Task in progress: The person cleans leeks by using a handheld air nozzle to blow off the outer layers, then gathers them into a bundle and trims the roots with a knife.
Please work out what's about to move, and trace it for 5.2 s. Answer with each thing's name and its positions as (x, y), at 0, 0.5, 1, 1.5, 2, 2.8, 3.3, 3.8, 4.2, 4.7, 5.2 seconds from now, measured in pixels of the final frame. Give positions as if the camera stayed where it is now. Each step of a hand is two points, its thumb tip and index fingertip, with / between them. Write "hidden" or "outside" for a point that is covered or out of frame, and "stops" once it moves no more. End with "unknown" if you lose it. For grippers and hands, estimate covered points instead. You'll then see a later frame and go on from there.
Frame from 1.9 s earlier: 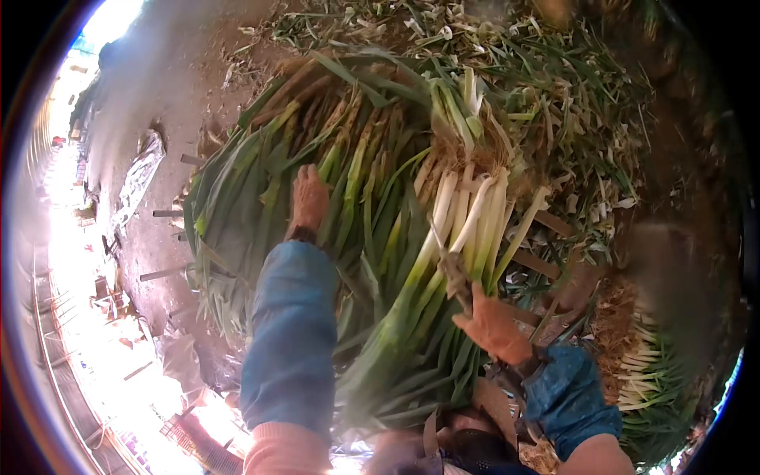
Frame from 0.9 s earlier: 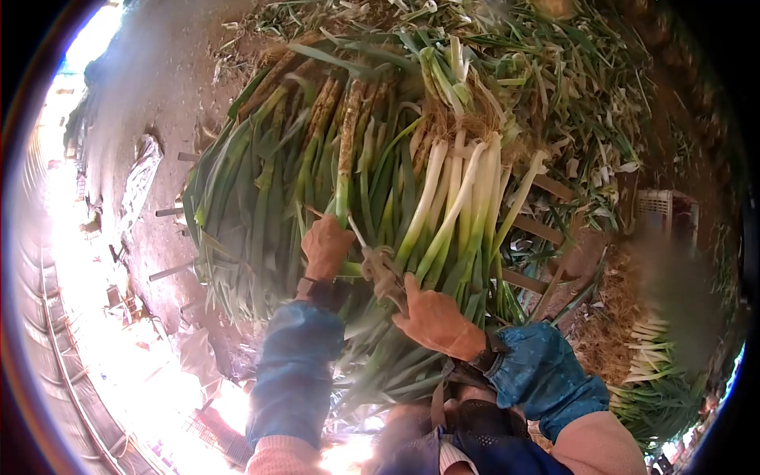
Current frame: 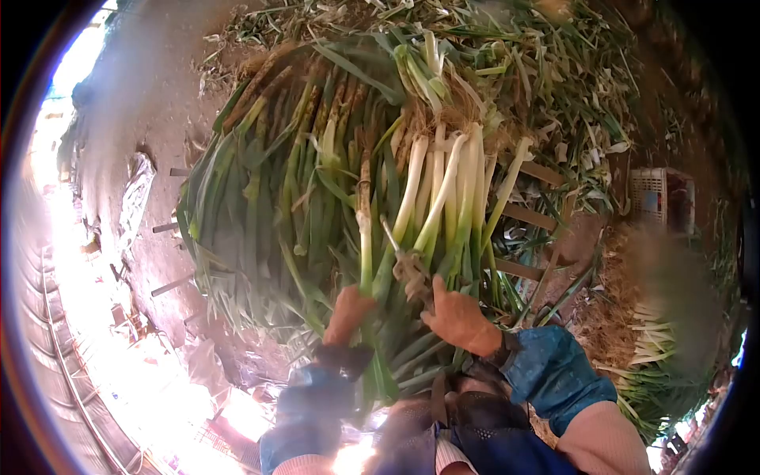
handheld air nozzle: (410, 271) (401, 271) (450, 238) (431, 205) (472, 185) (405, 210) (420, 227) (404, 254) (404, 240) (414, 200) (399, 196)
slender leek: (366, 261) (366, 293) (406, 256) (417, 266) (394, 242) (394, 242) (394, 242) (394, 242) hidden hidden hidden
long leek: hidden hidden hidden hidden (326, 176) (360, 197) (351, 189) (373, 224) (370, 215) (385, 216) (384, 220)
left hand: (369, 303)/(365, 301) (383, 321)/(383, 319) (419, 289)/(414, 284) (427, 303)/(417, 297) (406, 260)/(388, 252) (368, 311)/(360, 299) (357, 201)/(353, 198) (374, 240)/(365, 232) (367, 225)/(364, 219) (386, 232)/(382, 227) (389, 235)/(383, 231)
right hand: (426, 315)/(441, 280) (416, 307)/(429, 274) (454, 284)/(475, 256) (446, 238)/(455, 217) (474, 225)/(491, 202) (421, 249)/(433, 219) (432, 269)/(448, 236) (419, 293)/(434, 255) (418, 278)/(432, 245) (425, 236)/(437, 213) (424, 223)/(430, 202)

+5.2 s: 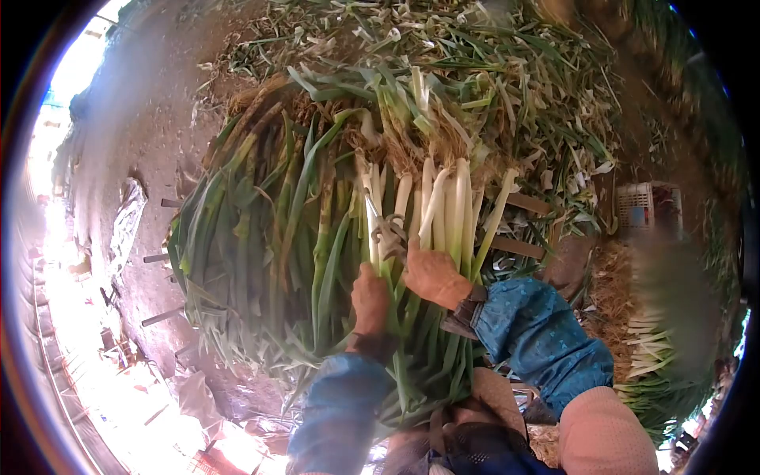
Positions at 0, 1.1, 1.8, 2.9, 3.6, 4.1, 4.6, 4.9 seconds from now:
handheld air nozzle: (388, 237) (388, 209) (381, 201) (358, 283) (363, 282) (398, 251) (409, 256) (403, 230)
long leek: (374, 261) (383, 261) (386, 267) (402, 264) (383, 239) stops
thick leek: hidden (326, 247) (326, 247) (326, 247) (326, 250) (366, 281) (373, 278) (383, 276)
left hand: (379, 276)/(373, 272) (383, 282)/(381, 278) (388, 284)/(382, 277) (414, 336)/(406, 328) (328, 268)/(321, 266) (370, 310)/(353, 286) (381, 320)/(364, 297) (394, 337)/(375, 313)
right hand: (413, 264)/(418, 243) (408, 232)/(418, 212) (404, 223)/(410, 198) (385, 307)/(389, 277) (385, 322)/(396, 293) (411, 296)/(425, 260) (424, 293)/(437, 263) (416, 267)/(428, 239)

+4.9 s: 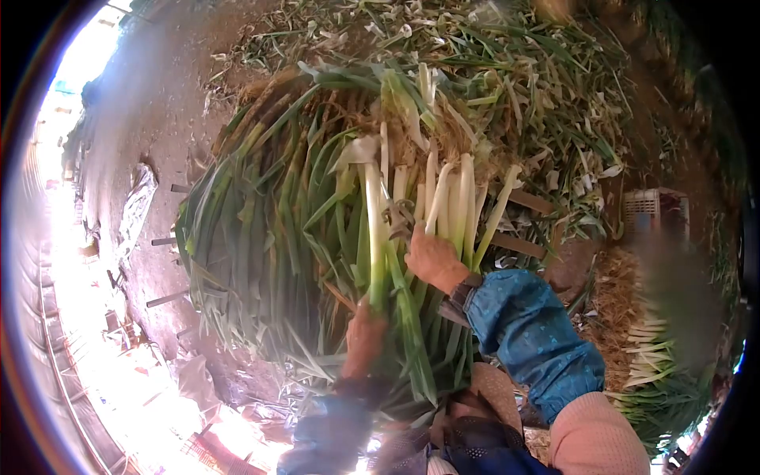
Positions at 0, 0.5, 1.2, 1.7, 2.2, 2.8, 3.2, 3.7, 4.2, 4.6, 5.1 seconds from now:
handheld air nozzle: (399, 220) (410, 235) (388, 251) (355, 278) (388, 259) (359, 260) (346, 239) (422, 243) (472, 260) (557, 390) (522, 462)
thick leek: (378, 264) (426, 264) (430, 251) (430, 251) (430, 251) (430, 251) (430, 251) (430, 251) hidden hidden hidden
leek with dry outer leaves: hidden hidden (290, 238) (320, 252) (328, 265) (341, 277) (346, 286) (412, 257) hidden hidden hidden
bundle of peeled leeks: (449, 240) (449, 240) (449, 240) (449, 240) (449, 240) (449, 240) (449, 240) (449, 240) (440, 248) (438, 270) (451, 276)
left hand: (384, 323)/(368, 299) (418, 317)/(408, 294) (295, 296)/(290, 295) (354, 349)/(347, 345) (328, 285)/(322, 290) (350, 295)/(349, 299) (354, 303)/(357, 300) (416, 276)/(409, 275) (404, 251)/(389, 247) (401, 263)/(386, 254) (429, 269)/(416, 263)
right hand: (410, 256)/(423, 229) (428, 266)/(442, 237) (399, 293)/(414, 260) (378, 313)/(384, 275) (401, 293)/(413, 260) (378, 294)/(388, 266) (369, 264)/(373, 235) (431, 278)/(447, 261) (477, 293)/(494, 266) (544, 407)/(558, 399) (501, 467)/(514, 470)

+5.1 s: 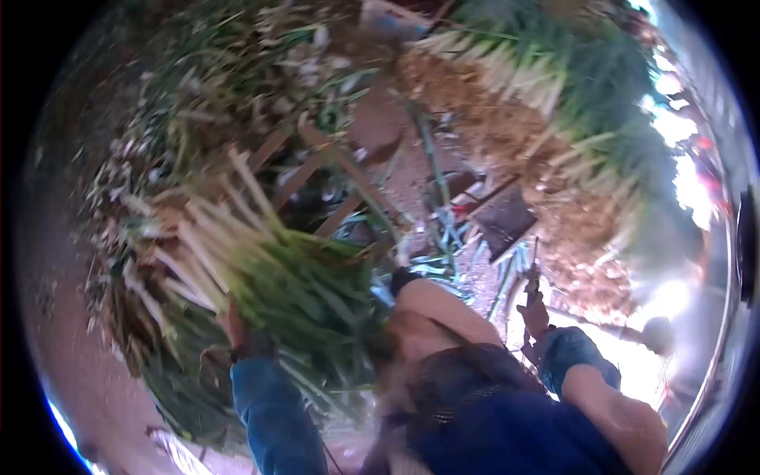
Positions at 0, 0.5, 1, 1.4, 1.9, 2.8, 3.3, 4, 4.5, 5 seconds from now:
handheld air nozzle: (532, 283) (475, 231) (409, 177) hidden hidden hidden hidden hidden hidden hidden
bundle of peeled leeks: (255, 273) (256, 268) (253, 270) (248, 269) (262, 256) (256, 246) (255, 248) (263, 250) stops
strip of peeled leek skin and leaves: (148, 299) (148, 299) (148, 299) (148, 299) (148, 299) (148, 299) (148, 299) (180, 328) (189, 321) (79, 142)
left hand: (231, 294)/(235, 295) (241, 277)/(223, 300) (246, 275)/(223, 305) (247, 280)/(221, 303) (259, 261)/(228, 278) (257, 256)/(236, 280) (257, 250)/(235, 280) stops
right hand: (519, 308)/(535, 294) (527, 231)/(550, 220) (405, 163)/(406, 156) (269, 222)/(275, 208) (276, 234)/(278, 235) (178, 147)/(179, 137) (135, 295)/(110, 296) (182, 294)/(164, 320) (180, 294)/(180, 293) (109, 142)/(91, 148)

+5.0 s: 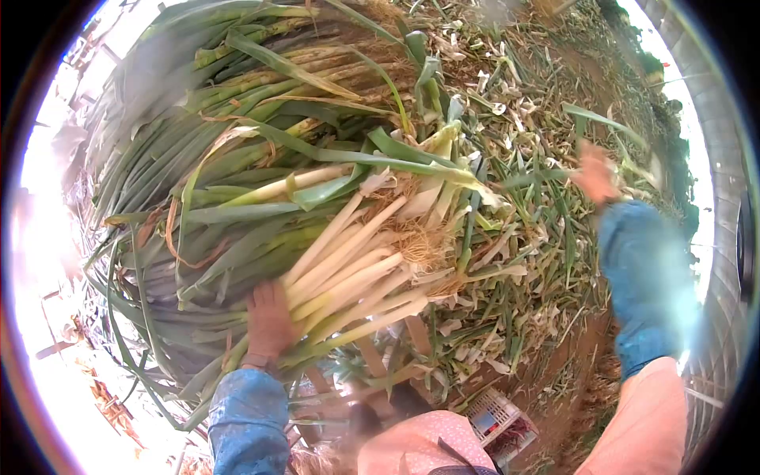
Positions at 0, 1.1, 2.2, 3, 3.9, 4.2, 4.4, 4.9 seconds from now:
bundle of peeled leeks: (309, 306) (300, 315) (295, 318) (310, 308) (321, 305) (326, 308) (316, 305) (316, 305)
handful of leek peels and leaves: hidden hidden (221, 244) (521, 228) (533, 233) (526, 275) (534, 297) (546, 327)
left hand: (304, 317)/(277, 279) (302, 321)/(279, 286) (300, 322)/(277, 288) (305, 321)/(280, 287) (308, 323)/(289, 286) (307, 320)/(289, 284) (379, 355)/(363, 331) (379, 353)/(379, 341)
right hand: (569, 171)/(583, 141) (311, 231)/(303, 191) (235, 268)/(238, 263) (543, 242)/(540, 230) (540, 235)/(542, 235) (530, 275)/(525, 270) (540, 294)/(533, 288) (557, 329)/(548, 322)

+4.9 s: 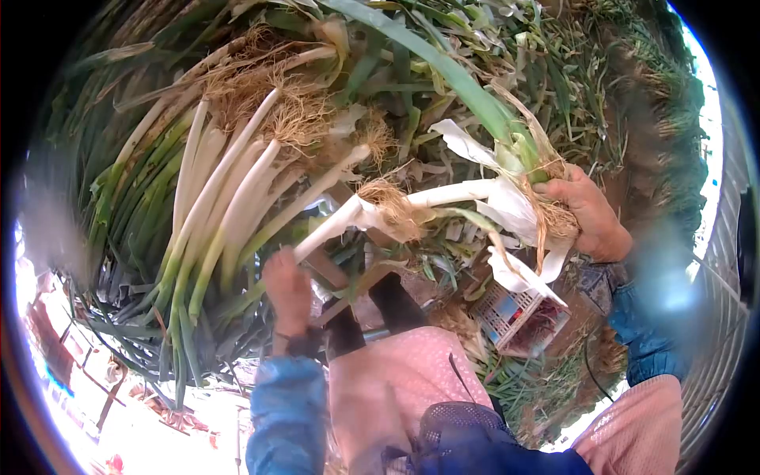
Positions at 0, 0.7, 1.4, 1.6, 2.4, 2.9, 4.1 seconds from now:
handful of leek peels and leaves: (520, 184) (402, 259) (497, 147) (599, 130) hidden hidden hidden
pair of leeks with roots: (306, 245) (310, 252) (361, 274) (321, 263) (307, 233) (327, 237) (312, 225)
left hand: (301, 269)/(294, 254) (313, 276)/(321, 251) (346, 301)/(337, 286) (309, 291)/(302, 281) (298, 254)/(294, 245) (307, 258)/(306, 252) (284, 238)/(278, 225)
right hand: (540, 185)/(523, 174) (396, 264)/(375, 253) (522, 118)/(525, 120) (590, 130)/(603, 119) (541, 126)/(553, 112) (393, 168)/(404, 166) (391, 160)/(400, 162)

